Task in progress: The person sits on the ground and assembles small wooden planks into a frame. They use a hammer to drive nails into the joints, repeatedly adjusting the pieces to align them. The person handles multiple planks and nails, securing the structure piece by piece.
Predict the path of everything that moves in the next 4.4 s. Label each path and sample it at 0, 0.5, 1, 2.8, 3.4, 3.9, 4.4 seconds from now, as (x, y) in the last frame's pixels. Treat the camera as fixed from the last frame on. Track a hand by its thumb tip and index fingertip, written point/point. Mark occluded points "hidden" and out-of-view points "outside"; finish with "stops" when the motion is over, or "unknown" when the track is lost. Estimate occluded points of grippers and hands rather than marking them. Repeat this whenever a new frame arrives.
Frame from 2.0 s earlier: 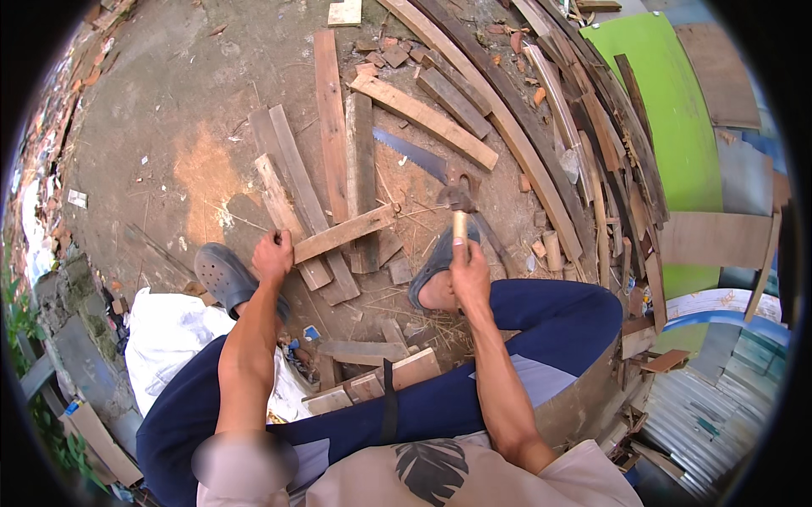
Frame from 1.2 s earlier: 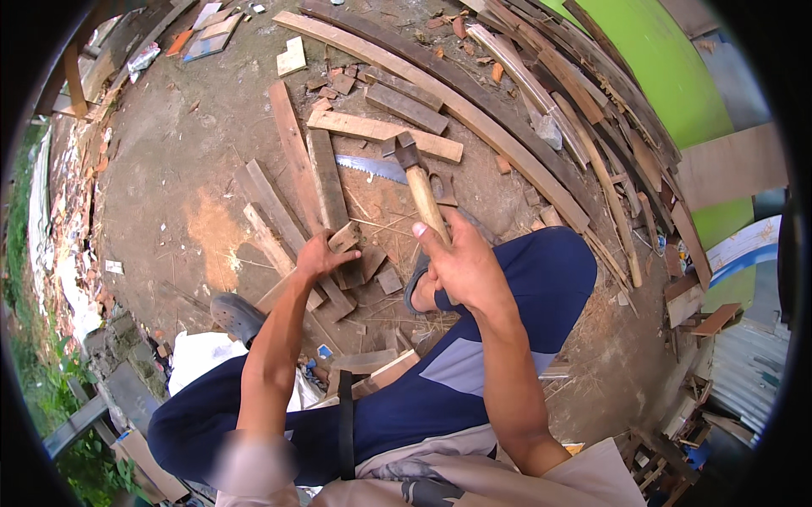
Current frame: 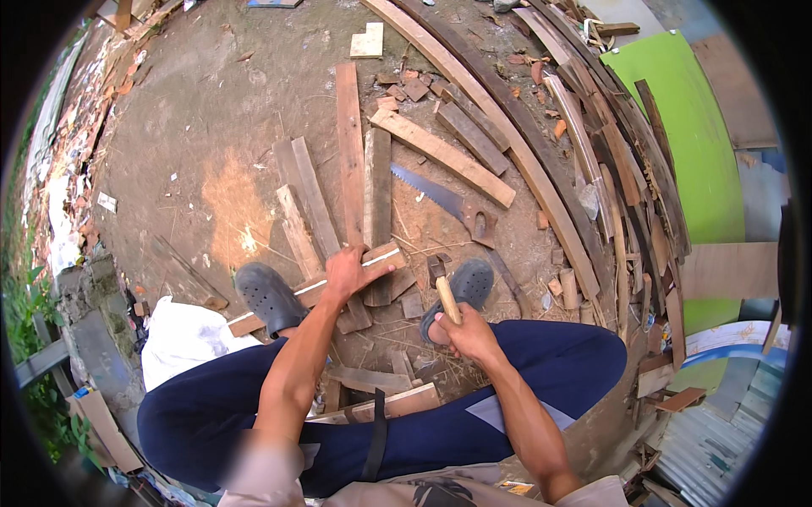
claw hammer with wooden handle: (445, 293) (451, 293) (437, 295) (443, 282) (416, 327) (438, 309) (443, 294)
wooden plank with white-striped edge: (315, 292) (316, 292) (316, 291) (338, 281) (308, 292) stops
left hand: (392, 270)/(363, 256) (393, 272)/(367, 258) (381, 254)/(363, 261) (396, 268)/(394, 252) (368, 286)/(352, 241) stops
right hand: (437, 315)/(449, 321) (438, 304)/(444, 318) (439, 315)/(449, 312) (440, 304)/(448, 309) (424, 335)/(441, 324) (450, 315)/(464, 298) (457, 297)/(475, 278)

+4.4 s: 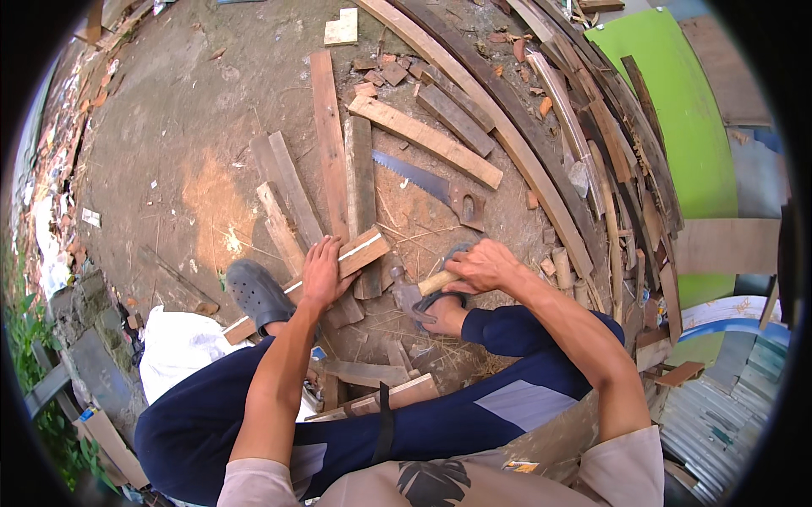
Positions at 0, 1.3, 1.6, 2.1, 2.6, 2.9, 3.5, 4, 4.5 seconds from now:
claw hammer with wooden handle: (434, 283) (460, 236) (441, 236) (452, 217) (443, 194) (484, 231) (485, 247) (439, 210) (444, 221)
left hand: (356, 274)/(339, 239) (357, 277)/(340, 246) (356, 272)/(338, 240) (355, 272)/(338, 240) (363, 269)/(337, 248) (361, 272)/(338, 248) (357, 266)/(337, 247) (357, 254)/(339, 252) (358, 256)/(340, 253)
right hand: (448, 284)/(466, 264) (457, 248)/(476, 244) (445, 250)/(464, 247) (446, 228)/(458, 232) (442, 213)/(454, 223) (483, 254)/(496, 264) (479, 266)/(490, 274) (433, 234)/(443, 230) (428, 242)/(437, 240)

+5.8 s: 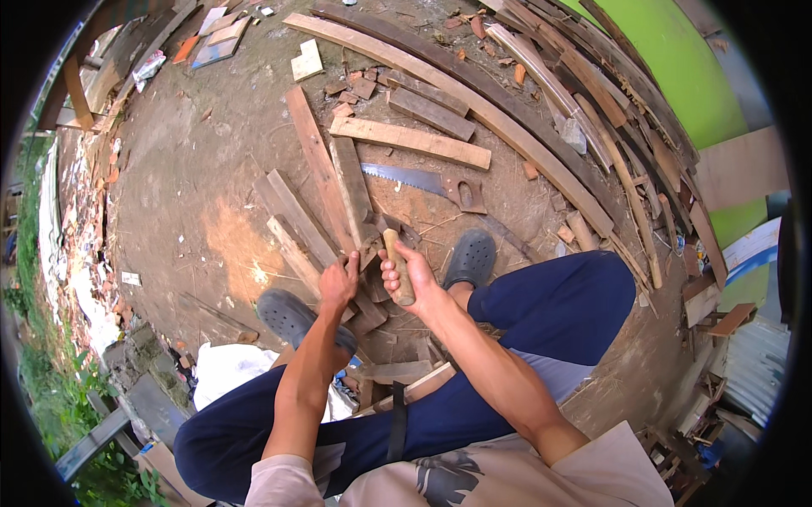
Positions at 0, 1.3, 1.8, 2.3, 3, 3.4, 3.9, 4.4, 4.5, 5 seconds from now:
claw hammer with wooden handle: (395, 251) (428, 224) (437, 207) (425, 205) (383, 198) (381, 204) (426, 223) (408, 220) (407, 227) (417, 238)
right hand: (399, 241)/(385, 253) (419, 230)/(420, 241) (424, 214)/(427, 224) (413, 209)/(420, 220) (391, 216)/(403, 219) (401, 226)/(409, 230) (421, 238)/(433, 241) (405, 241)/(412, 220) (405, 247)/(411, 227) (418, 259)/(425, 241)

